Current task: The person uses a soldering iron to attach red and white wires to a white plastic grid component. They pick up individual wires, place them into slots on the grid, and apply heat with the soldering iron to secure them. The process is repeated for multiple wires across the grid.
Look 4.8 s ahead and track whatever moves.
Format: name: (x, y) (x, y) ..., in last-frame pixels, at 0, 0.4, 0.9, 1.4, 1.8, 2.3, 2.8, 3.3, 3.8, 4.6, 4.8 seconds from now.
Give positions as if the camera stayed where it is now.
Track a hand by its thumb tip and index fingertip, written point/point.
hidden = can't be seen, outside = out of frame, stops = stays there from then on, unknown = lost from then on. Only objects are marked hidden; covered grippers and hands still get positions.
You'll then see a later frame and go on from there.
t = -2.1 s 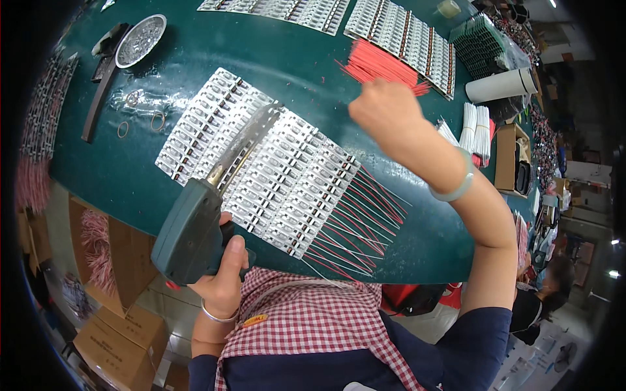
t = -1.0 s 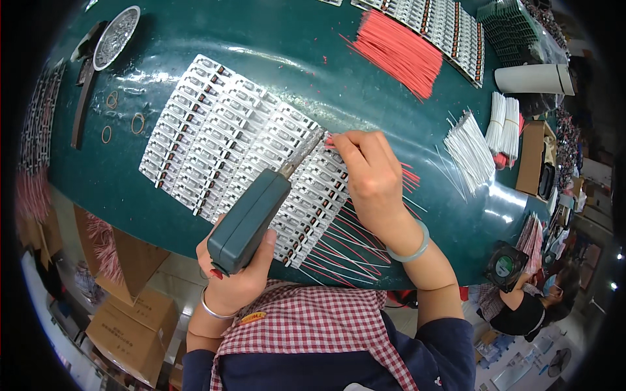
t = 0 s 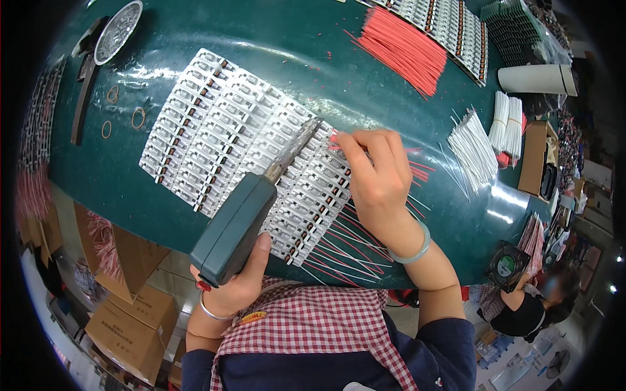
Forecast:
dark green soldering gun: (241, 221) (249, 223) (255, 223) (253, 225) (246, 234) (251, 235) (235, 242) (239, 244) (247, 245) (230, 252) (233, 252)
bunch of red wires: (415, 170) (406, 175) (406, 181) (406, 183) (404, 188) (401, 191) (400, 194) (396, 199) (396, 202) (396, 204) (391, 206)
left hand: (266, 242)/(253, 224) (263, 241)/(257, 225) (265, 239)/(260, 227) (265, 242)/(259, 226) (260, 249)/(253, 233) (261, 251)/(254, 237) (254, 258)/(244, 241) (253, 261)/(248, 247) (255, 260)/(251, 248) (248, 267)/(239, 252) (249, 268)/(241, 256)
right hand: (350, 157)/(347, 135) (342, 163)/(339, 142) (341, 165)/(339, 143) (341, 164)/(339, 143) (338, 176)/(335, 152) (336, 175)/(333, 153) (334, 171)/(334, 154) (332, 186)/(327, 164) (333, 184)/(329, 165) (332, 190)/(328, 171) (328, 194)/(323, 174)

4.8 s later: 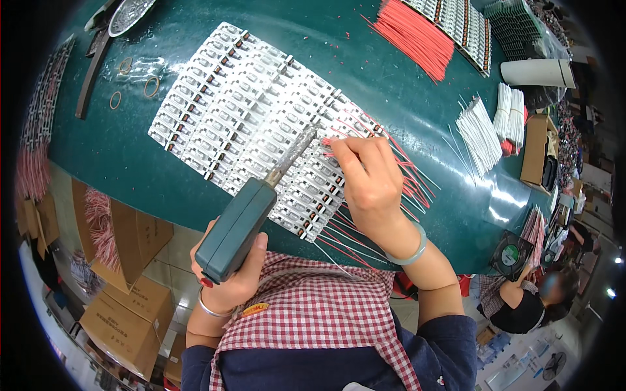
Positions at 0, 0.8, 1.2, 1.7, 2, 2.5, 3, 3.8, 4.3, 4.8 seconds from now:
dark green soldering gun: (243, 222) (252, 222) (244, 224) (234, 227) (239, 228) (247, 229) (231, 235) (236, 233) (226, 234) (239, 236)
left hand: (259, 239)/(251, 225) (264, 238)/(259, 225) (260, 240)/(253, 226) (257, 245)/(249, 232) (257, 245)/(249, 232) (259, 245)/(253, 232) (251, 248)/(242, 234) (255, 246)/(248, 233) (250, 251)/(234, 225) (256, 252)/(248, 237)
right hand: (343, 163)/(340, 141) (341, 161)/(339, 141) (340, 160)/(341, 142) (342, 168)/(339, 147) (340, 169)/(336, 150) stops

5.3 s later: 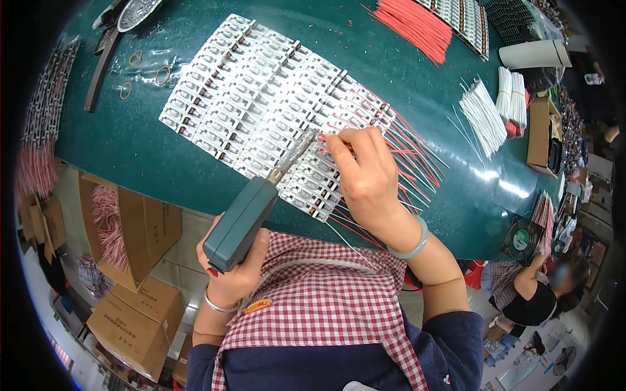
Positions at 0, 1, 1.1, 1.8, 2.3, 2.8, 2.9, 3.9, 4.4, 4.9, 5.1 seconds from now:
dark green soldering gun: (246, 218) (243, 223) (244, 223) (234, 230) (239, 233) (238, 236) (233, 239) (237, 242) (236, 242) (227, 243) (226, 244)
bunch of red wires: (399, 152) (393, 157) (393, 158) (392, 157) (389, 158) (388, 158) (388, 158) (384, 164) (384, 165) (340, 177) (335, 174)
left hand: (261, 236)/(255, 222) (258, 241)/(250, 227) (259, 240)/(253, 227) (254, 245)/(245, 230) (255, 249)/(247, 233) (254, 250)/(247, 235) (251, 251)/(242, 237) (253, 255)/(245, 241) (253, 254)/(244, 241) (249, 257)/(236, 241) (248, 258)/(235, 240)
right hand: (338, 156)/(335, 137) (336, 166)/(329, 144) (335, 167)/(329, 144) (334, 168)/(327, 144) (331, 173)/(324, 152) unknown

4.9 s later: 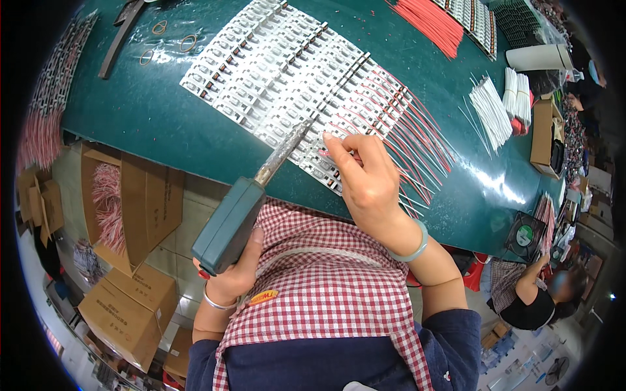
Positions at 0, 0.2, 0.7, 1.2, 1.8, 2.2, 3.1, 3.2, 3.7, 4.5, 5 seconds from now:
dark green soldering gun: (235, 219) (234, 220) (243, 222) (236, 227) (234, 231) (239, 230) (239, 230) (240, 230) (230, 232) (223, 225) (254, 219)
bunch of red wires: (356, 155) (350, 153) (352, 157) (350, 156) (346, 158) (345, 158) (319, 149) (319, 149) (320, 148) hidden hidden
left hand: (256, 235)/(245, 217) (255, 236)/(244, 216) (259, 236)/(253, 225) (254, 240)/(246, 227) (254, 244)/(244, 231) (253, 245)/(246, 232) (254, 243)/(248, 231) (255, 244)/(248, 231) (249, 244)/(239, 229) (246, 238)/(231, 217) (274, 232)/(267, 220)
right hand: (342, 163)/(334, 136) (339, 162)/(330, 132) (338, 163)/(328, 144) (337, 164)/(330, 145) (330, 163)/(324, 151) (328, 161)/(325, 152) (331, 161)/(327, 152) (331, 161)/(327, 152) (330, 161)/(329, 160) (326, 179)/(334, 179) (353, 142)/(356, 137)

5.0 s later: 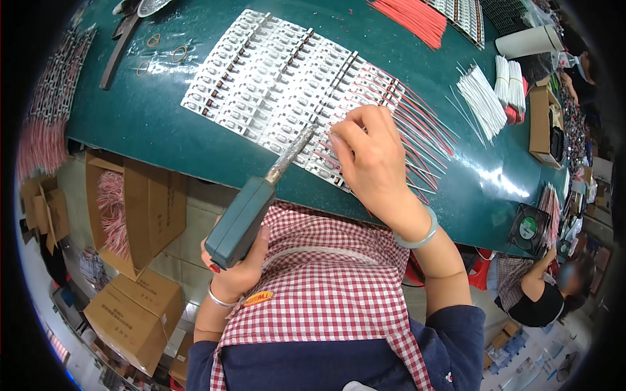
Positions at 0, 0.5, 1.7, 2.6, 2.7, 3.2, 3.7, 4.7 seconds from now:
dark green soldering gun: (245, 217) (257, 214) (55, 160) (99, 62) (103, 89) (182, 190) (223, 244) (247, 248)
few red wires: hidden hidden hidden (381, 3) (383, 5) (390, 63) (310, 163) (309, 165)
left hand: (264, 230)/(257, 218) (269, 228)/(263, 215) (87, 131)/(78, 126) (128, 64)/(124, 56) (136, 95)/(130, 80) (217, 214)/(196, 178) (249, 254)/(234, 236) (262, 253)/(254, 245)
right hand: (338, 139)/(340, 133) (335, 139)/(338, 133) (382, 78)/(387, 73) (392, 6)/(393, 3) (392, 8)/(391, 5) (402, 72)/(394, 65) (324, 171)/(317, 163) (322, 173)/(319, 166)

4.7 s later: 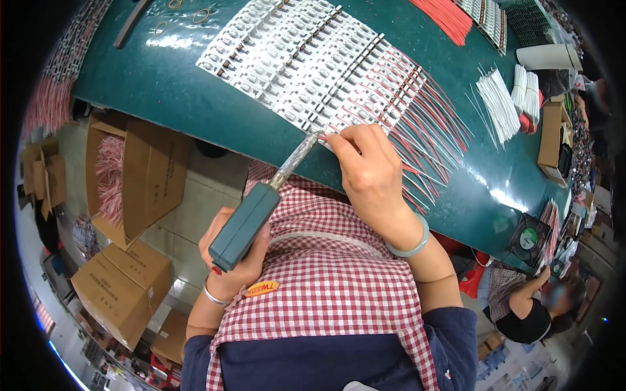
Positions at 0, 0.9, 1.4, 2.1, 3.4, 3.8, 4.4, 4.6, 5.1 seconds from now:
dark green soldering gun: (249, 221) (219, 193) (222, 155) (247, 153) (281, 104) (310, 99) (320, 101) (303, 105) (301, 112)
few red wires: (326, 140) (414, 11) (419, 18) stops
bunch of white wires: (498, 106) (498, 106) (498, 106) (497, 95) (462, 104) (459, 98) stops
left hand: (263, 229)/(257, 218) (248, 208)/(232, 183) (255, 174)/(238, 147) (283, 177)/(266, 143) (305, 129)/(291, 100) (327, 123)/(317, 108) (329, 121)/(325, 108) (324, 126)/(315, 114) (319, 134)/(310, 117)
right hand: (338, 150)/(336, 142) (416, 17)/(416, 9) (480, 116)/(494, 99) (492, 100)/(492, 94) (405, 74)/(400, 58) (406, 82)/(401, 60) (405, 82)/(401, 60) (405, 82)/(401, 60) (403, 88)/(402, 65)

